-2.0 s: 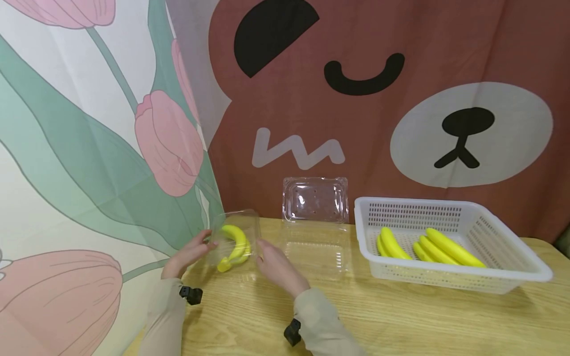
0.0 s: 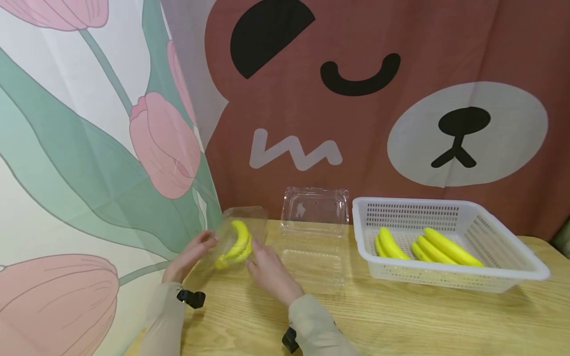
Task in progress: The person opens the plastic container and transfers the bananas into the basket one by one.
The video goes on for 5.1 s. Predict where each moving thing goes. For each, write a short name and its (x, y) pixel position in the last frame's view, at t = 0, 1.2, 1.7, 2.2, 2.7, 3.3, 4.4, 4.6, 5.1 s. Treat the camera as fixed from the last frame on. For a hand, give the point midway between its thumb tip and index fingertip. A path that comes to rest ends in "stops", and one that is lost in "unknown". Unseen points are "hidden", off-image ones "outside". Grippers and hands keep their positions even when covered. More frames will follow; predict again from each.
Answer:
clear plastic clamshell container: (238, 238) (250, 217) (259, 212) (267, 208) (280, 209) (296, 209) (315, 209) (318, 208) (330, 208)
yellow banana bunch: (241, 242) (257, 223) (266, 218) (273, 214) (286, 216) (303, 215) (321, 215) (325, 214) (337, 215)
left hand: (219, 236) (234, 221) (243, 218) (252, 214) (264, 215) (279, 216) (299, 214) (301, 214) (313, 214)
right hand: (249, 248) (271, 225) (281, 217) (292, 215) (304, 214) (321, 216) (340, 216) (344, 216) (358, 217)

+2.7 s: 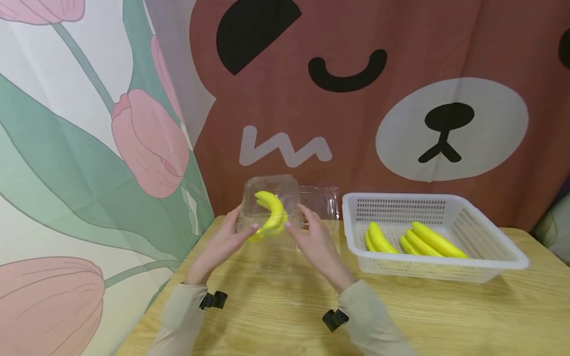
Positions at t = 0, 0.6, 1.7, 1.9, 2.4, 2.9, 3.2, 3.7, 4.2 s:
clear plastic clamshell container: (270, 207) (286, 207) (305, 206) (308, 205) (320, 206) (330, 206) (335, 206) (345, 207) (355, 207)
yellow banana bunch: (276, 214) (293, 213) (311, 212) (314, 211) (326, 212) (336, 212) (342, 213) (350, 212) (360, 212)
left hand: (254, 213) (269, 215) (289, 211) (291, 211) (303, 211) (313, 212) (318, 213) (327, 214) (336, 214)
right hand: (294, 212) (311, 213) (329, 213) (334, 213) (347, 214) (358, 216) (365, 217) (375, 219) (384, 219)

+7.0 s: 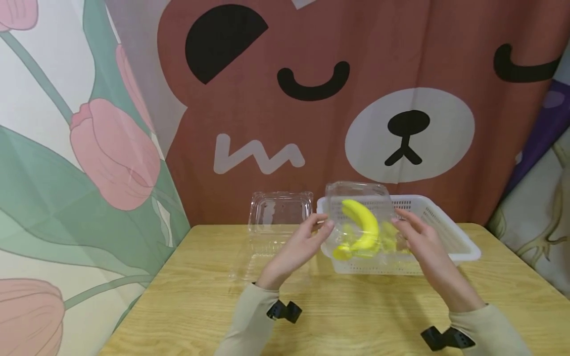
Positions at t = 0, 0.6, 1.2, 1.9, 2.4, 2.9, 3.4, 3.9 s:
clear plastic clamshell container: (361, 221) (368, 240) (376, 264) (386, 291) (381, 310) (376, 318) (375, 322) (373, 321)
yellow banana bunch: (369, 226) (375, 246) (386, 271) (395, 297) (394, 319) (385, 327) (384, 330) (381, 329)
left hand: (335, 220) (333, 226) (339, 245) (344, 270) (343, 293) (339, 304) (340, 309) (335, 306)
right hand: (398, 212) (402, 224) (412, 246) (422, 271) (422, 296) (413, 312) (411, 316) (409, 314)

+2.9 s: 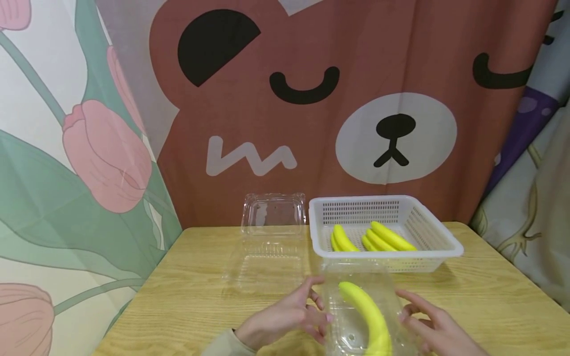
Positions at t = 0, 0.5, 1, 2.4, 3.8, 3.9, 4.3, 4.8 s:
left hand: (332, 300) (333, 305) (328, 302) (330, 312) stops
right hand: (402, 306) (400, 310) (398, 308) (354, 342) (342, 332) (341, 333) (334, 342) (329, 345)

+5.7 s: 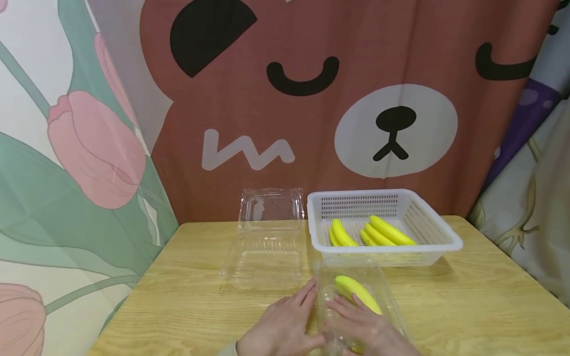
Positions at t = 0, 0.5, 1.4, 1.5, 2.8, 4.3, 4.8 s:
clear plastic clamshell container: (358, 308) (357, 309) (363, 311) (365, 311) (386, 316) (390, 320) (392, 321)
right hand: (332, 329) (341, 320) (397, 316) (402, 314) (476, 305) unknown

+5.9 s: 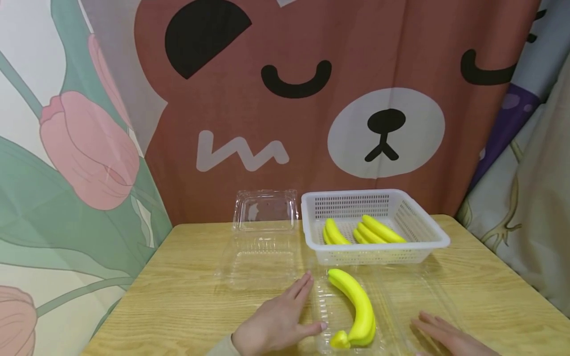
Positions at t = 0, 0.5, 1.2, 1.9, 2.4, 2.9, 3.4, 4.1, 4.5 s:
yellow banana bunch: (362, 308) (363, 307) (363, 307) (363, 307) (363, 307) (364, 307) (365, 307) (366, 302) (366, 293)
right hand: (414, 337) (420, 329) (420, 322) (369, 281) (351, 282) (350, 290) (349, 289) (347, 282) (347, 271)

